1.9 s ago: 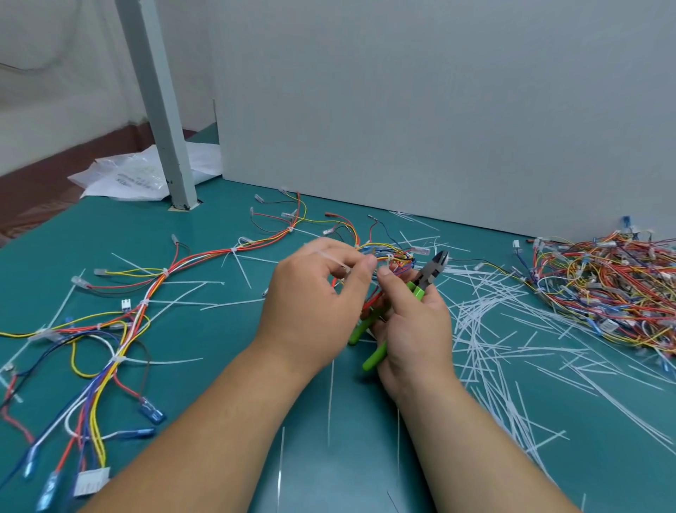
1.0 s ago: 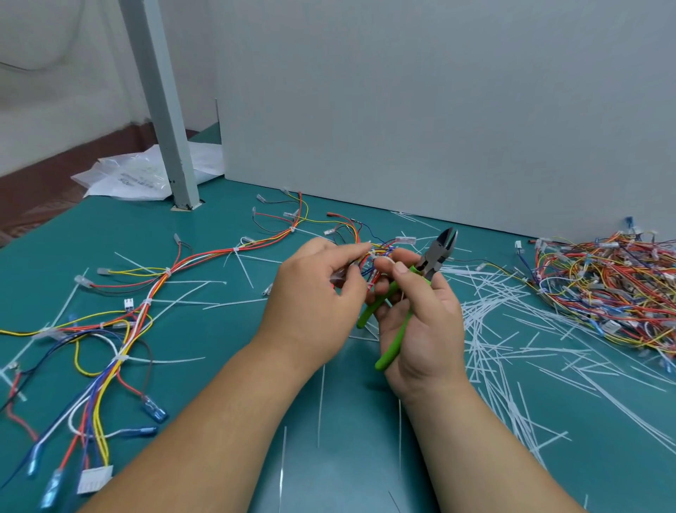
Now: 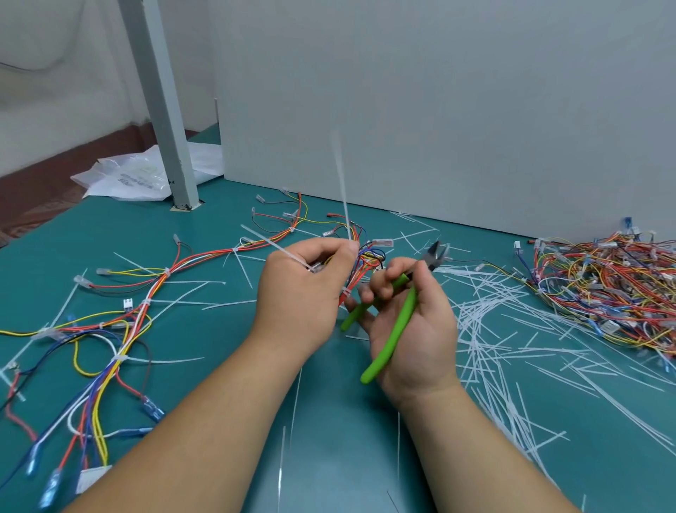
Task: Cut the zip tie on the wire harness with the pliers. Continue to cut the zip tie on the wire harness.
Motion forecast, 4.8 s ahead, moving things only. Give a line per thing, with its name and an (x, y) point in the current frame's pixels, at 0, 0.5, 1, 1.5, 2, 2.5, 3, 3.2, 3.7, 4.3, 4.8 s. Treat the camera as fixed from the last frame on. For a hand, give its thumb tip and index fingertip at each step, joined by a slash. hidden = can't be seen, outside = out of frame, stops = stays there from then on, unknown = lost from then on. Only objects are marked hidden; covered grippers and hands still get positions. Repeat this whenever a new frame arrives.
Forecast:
green-handled cutting pliers: (410, 286) (391, 284) (418, 293) (411, 287) (374, 271) (372, 266) (371, 266) (371, 269) stops
multicolored wire harness with zip ties: (354, 262) (351, 259) (367, 263) (361, 264) (339, 246) (337, 248) (340, 250) (342, 250) (338, 244) stops
left hand: (350, 242)/(359, 248) (351, 248)/(356, 241) (384, 269)/(390, 257) (369, 260)/(372, 258) (340, 240)/(348, 235) (340, 236)/(345, 232) (344, 245)/(351, 236) (348, 246)/(356, 237) (348, 243)/(364, 244) (349, 241)/(358, 239) (351, 243)/(357, 241)
right hand: (396, 261)/(386, 276) (367, 274)/(364, 264) (395, 269)/(386, 269) (382, 271)/(386, 266) (352, 286)/(367, 247) (361, 297)/(376, 244) (359, 300)/(376, 249) (356, 301)/(368, 251) (364, 302)/(371, 248) (360, 289)/(361, 258) (356, 286)/(359, 259)

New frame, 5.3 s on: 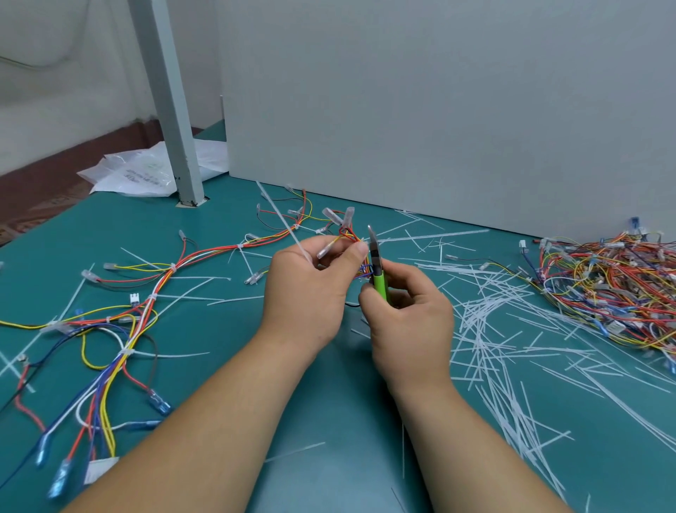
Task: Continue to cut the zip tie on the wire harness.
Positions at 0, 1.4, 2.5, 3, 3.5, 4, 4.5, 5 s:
green-handled cutting pliers: (378, 275) (378, 276) (371, 271) (374, 273) (376, 273) (400, 273) (389, 273) (381, 273)
multicolored wire harness with zip ties: (344, 243) (350, 243) (346, 235) (349, 238) (352, 238) (376, 256) (363, 249) (353, 241)
left hand: (360, 243)/(363, 254) (366, 244)/(373, 253) (355, 240)/(362, 246) (357, 242)/(364, 247) (362, 244)/(368, 244) (372, 262)/(368, 248) (378, 252)/(376, 246) (367, 241)/(370, 247)
right hand: (365, 292)/(366, 264) (363, 284)/(358, 274) (359, 303)/(357, 249) (358, 297)/(346, 282) (363, 298)/(350, 281) (373, 283)/(364, 270) (367, 287)/(358, 257) (361, 295)/(351, 261)

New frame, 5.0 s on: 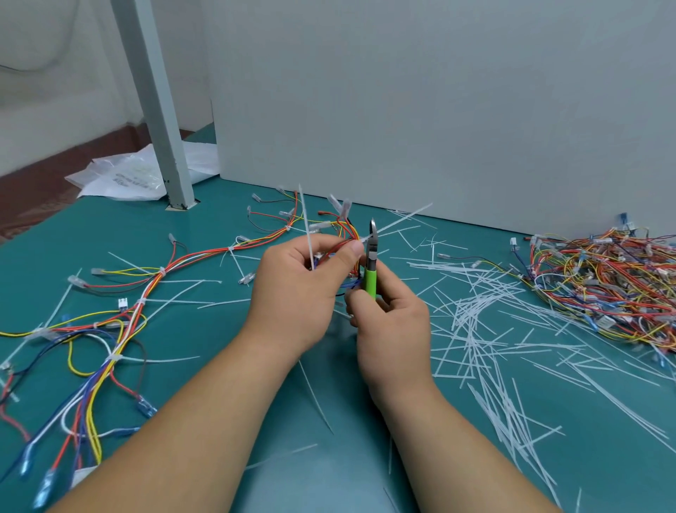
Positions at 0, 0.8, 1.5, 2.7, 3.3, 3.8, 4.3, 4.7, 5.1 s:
left hand: (355, 241)/(359, 247) (346, 229)/(354, 241) (347, 232)/(354, 243) (348, 235)/(357, 242) (350, 232)/(361, 239) (351, 235)/(357, 233) (353, 234)/(358, 232) (345, 229)/(352, 230) (347, 235)/(352, 227)
right hand: (351, 295)/(340, 261) (351, 297)/(337, 270) (346, 297)/(333, 263) (348, 293)/(335, 267) (350, 290)/(339, 273) (338, 288)/(335, 260) (343, 288)/(336, 262) stops

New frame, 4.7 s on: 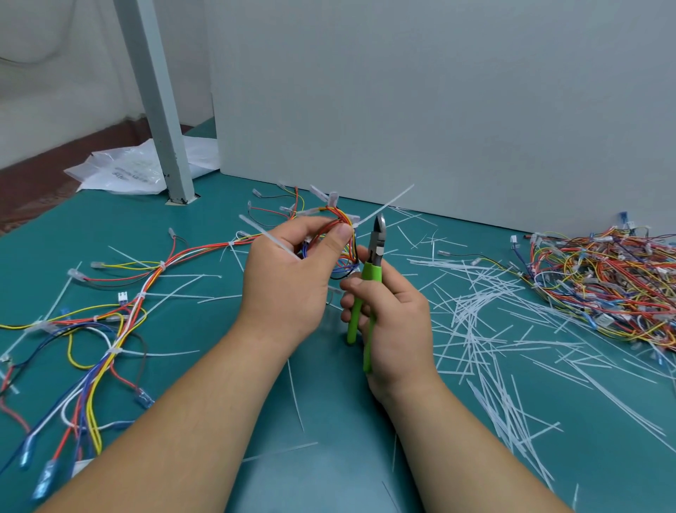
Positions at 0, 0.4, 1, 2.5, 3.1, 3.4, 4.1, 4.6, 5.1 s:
left hand: (346, 224)/(353, 225) (348, 230)/(353, 222) (350, 231)/(356, 222) (357, 238)/(360, 231) (352, 243)/(356, 231) (349, 232)/(353, 234) (344, 234)/(354, 237) (352, 241)/(358, 239) (350, 241)/(356, 246)
right hand: (345, 284)/(341, 252) (347, 282)/(344, 248) (349, 286)/(343, 253) (354, 283)/(346, 262) (348, 288)/(341, 260) (349, 283)/(343, 264) (345, 285)/(342, 261) (350, 290)/(343, 264) (352, 284)/(344, 278)

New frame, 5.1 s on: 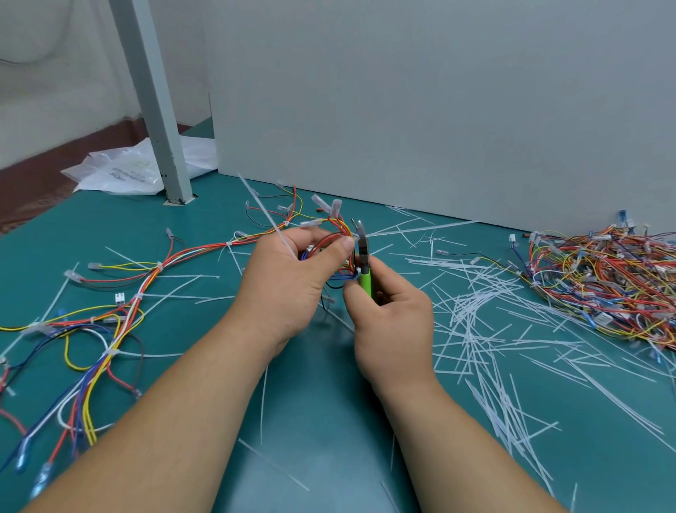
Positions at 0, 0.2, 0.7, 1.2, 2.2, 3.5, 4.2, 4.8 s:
multicolored wire harness with zip ties: (334, 237) (334, 237) (335, 236) (336, 236) (342, 238) (340, 239) (344, 238) (352, 243)
left hand: (348, 241)/(353, 246) (347, 241)/(353, 245) (348, 239)/(353, 242) (349, 238)/(353, 242) (351, 240)/(360, 240) (354, 242)/(359, 241) (356, 244)/(362, 240) (351, 233)/(363, 231)
right hand: (350, 284)/(342, 278) (344, 272)/(339, 265) (349, 279)/(339, 273) (346, 279)/(337, 265) (345, 279)/(336, 262) (342, 277)/(335, 261) (347, 282)/(338, 266) (351, 278)/(341, 266)

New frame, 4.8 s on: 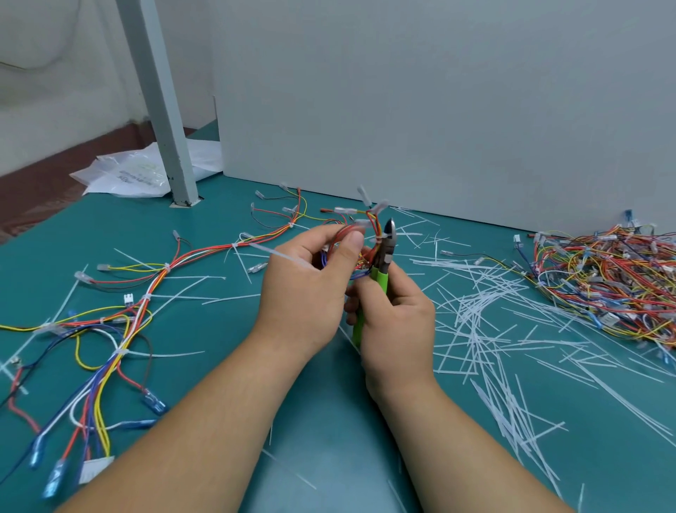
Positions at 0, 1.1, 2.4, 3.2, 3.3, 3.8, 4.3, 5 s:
green-handled cutting pliers: (379, 275) (368, 277) (380, 276) (366, 275) (366, 275) (394, 274) (389, 279) (419, 291)
multicolored wire harness with zip ties: (357, 243) (340, 237) (342, 242) (335, 236) (336, 236) (338, 237) (355, 244) (396, 269)
left hand: (356, 234)/(369, 232) (360, 233)/(353, 235) (364, 242)/(366, 244) (350, 234)/(357, 228) (349, 236)/(357, 228) (356, 238)/(359, 236) (368, 246)/(377, 227) (393, 287)/(393, 266)
right hand: (357, 278)/(347, 267) (345, 280)/(334, 258) (354, 280)/(352, 250) (351, 280)/(338, 265) (351, 279)/(341, 278) (378, 266)/(373, 255) (368, 266)/(364, 266) (413, 260)/(411, 272)

